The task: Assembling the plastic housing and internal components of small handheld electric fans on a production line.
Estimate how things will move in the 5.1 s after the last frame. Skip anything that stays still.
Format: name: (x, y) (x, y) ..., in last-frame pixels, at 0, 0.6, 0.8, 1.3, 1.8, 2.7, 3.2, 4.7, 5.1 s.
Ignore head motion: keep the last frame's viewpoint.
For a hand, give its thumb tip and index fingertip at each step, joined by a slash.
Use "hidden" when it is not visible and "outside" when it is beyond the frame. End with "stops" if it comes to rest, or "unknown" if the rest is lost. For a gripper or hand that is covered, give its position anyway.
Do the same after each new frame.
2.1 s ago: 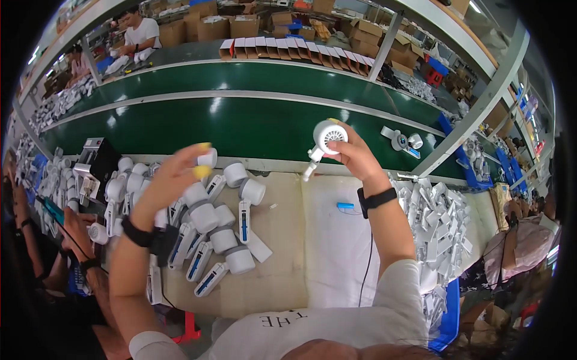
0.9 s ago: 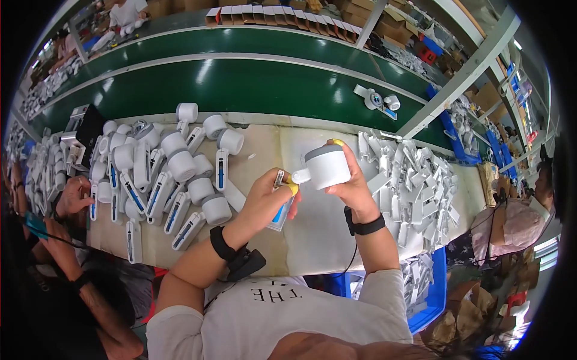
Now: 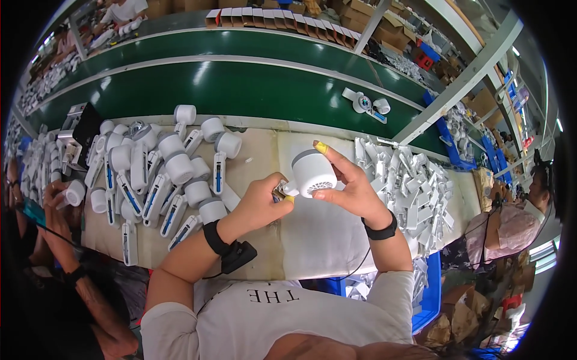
white handheld fan with blue battery: (308, 176) (291, 184) (295, 188) (282, 167) (257, 164) (255, 164) (164, 172) hidden hidden
white handheld fan with blue battery: (362, 104) (362, 104) (362, 104) (362, 104) (362, 104) (362, 104) (362, 104) (296, 188) (304, 190)
white plastic handle cover: hidden hidden hidden (370, 200) (290, 187) (293, 188) (206, 200) hidden hidden
left hand: (290, 203)/(288, 194) (281, 213)/(278, 202) (285, 208)/(284, 206) (281, 182)/(293, 177) (265, 177)/(271, 166) unknown
right hand: (317, 197)/(322, 143) (298, 197)/(298, 158) (303, 197)/(305, 164) (367, 184)/(384, 178) (293, 199)/(298, 169) (304, 195)/(306, 198) (217, 218)/(221, 209) (314, 191)/(304, 166) (319, 211)/(316, 169)

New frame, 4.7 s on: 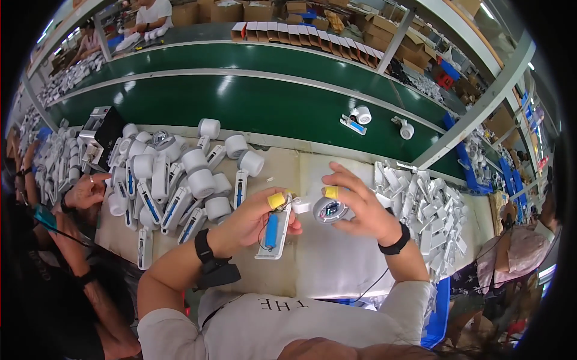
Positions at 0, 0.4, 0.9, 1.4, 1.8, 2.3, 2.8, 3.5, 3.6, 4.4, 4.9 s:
white handheld fan with blue battery: (316, 211) (321, 210) (327, 215) (313, 215) (292, 219) (289, 187) (281, 187) (259, 181) (261, 182) (255, 186) (254, 185)
white plastic handle cover: hidden hidden hidden hidden hidden (384, 234) (380, 203) (324, 210) (328, 210) (285, 204) (279, 208)
left hand: (281, 195)/(297, 200) (297, 217)/(300, 217) (299, 232)/(303, 209) (304, 237)/(310, 202) (297, 234)/(300, 229) (299, 199)/(308, 195) (296, 201)/(303, 192) (272, 194)/(278, 182) (274, 195)/(280, 184) (266, 198)/(270, 183) (267, 195)/(268, 183)
right hand: (333, 216)/(325, 192) (336, 235)/(336, 194) (334, 238)/(343, 196) (332, 231)/(326, 193) (331, 230)/(324, 202) (387, 235)/(381, 230) (380, 217)/(380, 214) (338, 205)/(330, 195) (338, 212)/(329, 202) (291, 216)/(296, 181) (278, 213)/(289, 182)

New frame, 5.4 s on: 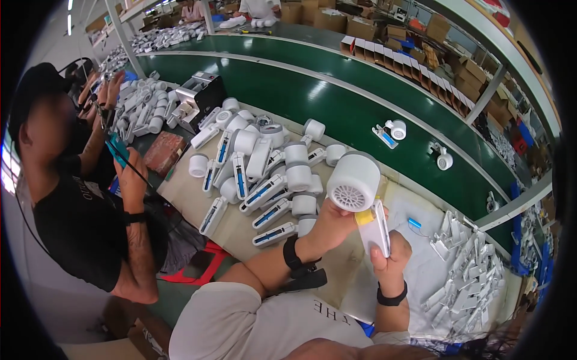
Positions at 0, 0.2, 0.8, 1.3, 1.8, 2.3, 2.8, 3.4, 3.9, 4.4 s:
white handheld fan with blue battery: (359, 193) (353, 190) (213, 102) (218, 119) (213, 132) (208, 151) stops
white handheld fan with blue battery: (393, 131) (393, 131) (393, 131) (384, 129) (397, 145) (416, 162) (415, 212) (414, 225) (410, 229) (405, 235)
white plastic handle cover: (371, 235) (367, 224) (228, 128) hidden hidden hidden hidden hidden hidden hidden
left hand: (369, 212)/(373, 194) (358, 210)/(362, 194) (219, 113)/(221, 105) (213, 129)/(209, 127) (198, 154)/(197, 149) (298, 130)/(307, 110) (375, 201)/(382, 200) (378, 233)/(380, 222) (378, 234)/(377, 224) (368, 243)/(370, 229)
right hand: (369, 247)/(384, 248) (365, 237)/(379, 241) (385, 152)/(388, 146) (387, 138)/(396, 122) (403, 156)/(401, 135) (413, 174)/(419, 145) (416, 223)/(425, 206) (421, 235)/(426, 215) (407, 251)/(426, 213) (406, 254)/(403, 228)

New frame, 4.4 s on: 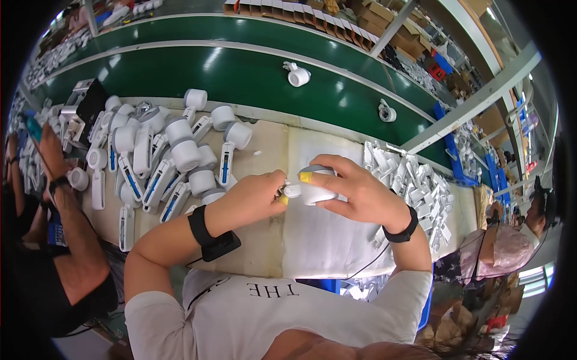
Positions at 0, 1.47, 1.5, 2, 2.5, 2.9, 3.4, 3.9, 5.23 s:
white handheld fan with blue battery: (311, 185) (289, 162) (287, 161) (308, 186) (319, 192) (320, 195) (312, 194) (308, 192) (267, 164)
white plastic handle cover: hidden (320, 203) (323, 201) (332, 217) (332, 217) (332, 217) (332, 217) (332, 217) (290, 206)
left hand: (282, 201)/(279, 186) (287, 177)/(294, 175) (286, 176)/(292, 174) (290, 198)/(291, 198) (286, 206)/(291, 203) (289, 206)/(292, 202) (289, 214)/(288, 197) (290, 209)/(288, 207) (275, 181)/(280, 165)
right hand: (326, 202)/(310, 176) (322, 209)/(321, 195) (321, 208)/(321, 192) (322, 201)/(334, 163) (331, 214)/(332, 167) (334, 215)/(333, 169) (326, 211)/(317, 177) (317, 201)/(311, 171) (298, 215)/(302, 188)

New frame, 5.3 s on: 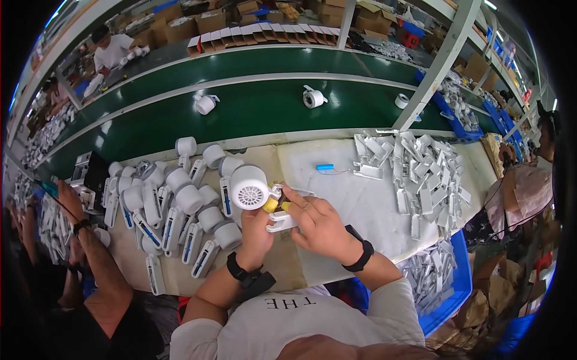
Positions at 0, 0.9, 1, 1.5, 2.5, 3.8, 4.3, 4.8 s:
white handheld fan with blue battery: (254, 189) (254, 192) (252, 192) (246, 197) (242, 190) (240, 201) (236, 190) (237, 197)
white plastic handle cover: (284, 221) (291, 199) (287, 200) (276, 200) (282, 210) (270, 231) (290, 195) (271, 200)
left hand: (271, 202)/(271, 185) (270, 201)/(266, 186) (270, 201)/(265, 187) (262, 202)/(259, 186) (251, 201)/(257, 182) (261, 214)/(253, 187) (256, 201)/(249, 183) (259, 201)/(250, 184)
right hand: (300, 226)/(292, 203) (309, 209)/(301, 183) (308, 210)/(299, 184) (294, 208)/(285, 183) (295, 215)/(295, 195) (281, 239)/(276, 212) (299, 216)/(294, 186) (291, 211)/(283, 188)

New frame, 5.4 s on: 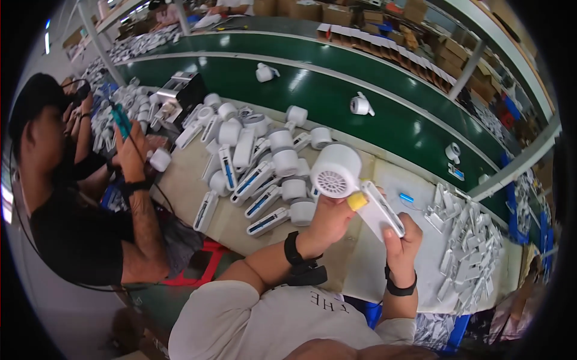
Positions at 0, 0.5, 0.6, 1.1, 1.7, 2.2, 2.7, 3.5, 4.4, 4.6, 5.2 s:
white handheld fan with blue battery: (344, 178) (208, 129) (187, 145) hidden hidden hidden hidden hidden hidden hidden hidden
white handheld fan with blue battery: (265, 73) (265, 73) (265, 73) (265, 73) (250, 72) (231, 78) (248, 67) (367, 152) (404, 209) (411, 224) (414, 222)
white handheld fan with blue battery: (361, 105) (361, 105) (361, 105) (348, 103) (392, 191) (383, 204) (386, 201) hidden hidden (394, 182) (394, 182)
left hand: (359, 196)/(363, 178) (209, 153)/(202, 146) (185, 158)/(180, 156) (254, 79)/(250, 66) (251, 82)/(250, 69) (233, 91)/(233, 80) (242, 73)/(253, 68) (342, 159)/(361, 154) (399, 180)/(405, 187) (391, 212)/(394, 214) (394, 217)/(396, 214)
right hand: (380, 227)/(386, 230) (360, 200)/(360, 192) (364, 172)/(363, 166) (339, 109)/(344, 92) (390, 190)/(384, 166) (383, 211)/(383, 186) (384, 207)/(385, 184) (380, 170)/(386, 156) (410, 232)/(419, 203) (416, 235)/(438, 209) (415, 240)/(432, 206)

